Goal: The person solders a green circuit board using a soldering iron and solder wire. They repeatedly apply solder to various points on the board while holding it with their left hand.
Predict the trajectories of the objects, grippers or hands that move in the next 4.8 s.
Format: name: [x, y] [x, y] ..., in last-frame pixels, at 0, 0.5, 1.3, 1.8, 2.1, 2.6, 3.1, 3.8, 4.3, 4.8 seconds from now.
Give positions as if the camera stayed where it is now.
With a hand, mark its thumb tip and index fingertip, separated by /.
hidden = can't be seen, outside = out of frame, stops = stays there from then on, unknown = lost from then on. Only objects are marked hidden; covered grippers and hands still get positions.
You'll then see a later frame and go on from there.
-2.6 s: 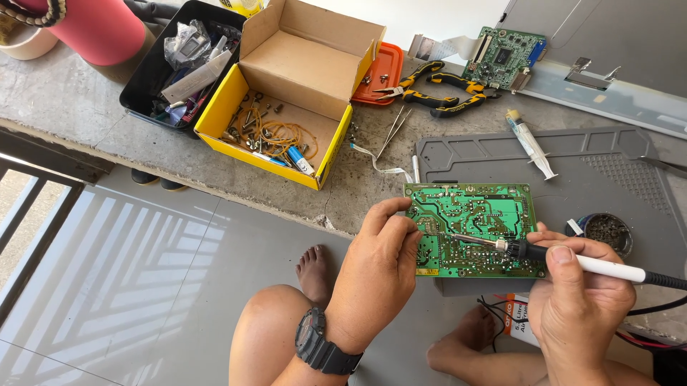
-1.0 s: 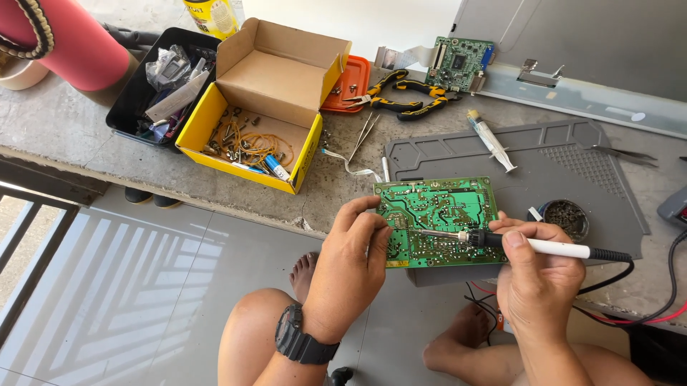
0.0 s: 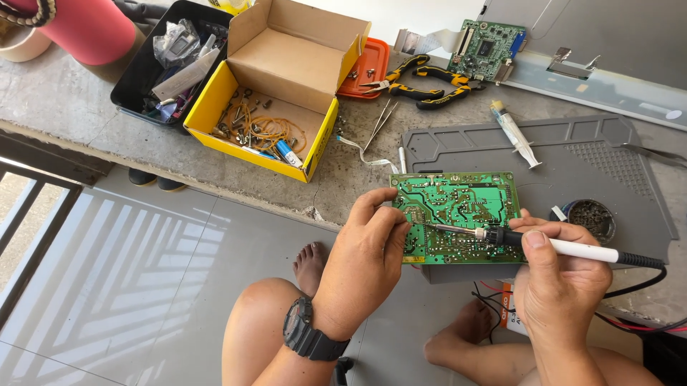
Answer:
left hand: [404, 223]/[399, 229] [406, 223]/[400, 229] [404, 222]/[399, 228] [403, 222]/[399, 228] [403, 222]/[399, 228] [403, 222]/[398, 228] [402, 222]/[399, 226] [399, 221]/[399, 221] [390, 216]/[389, 204] [398, 222]/[398, 222]

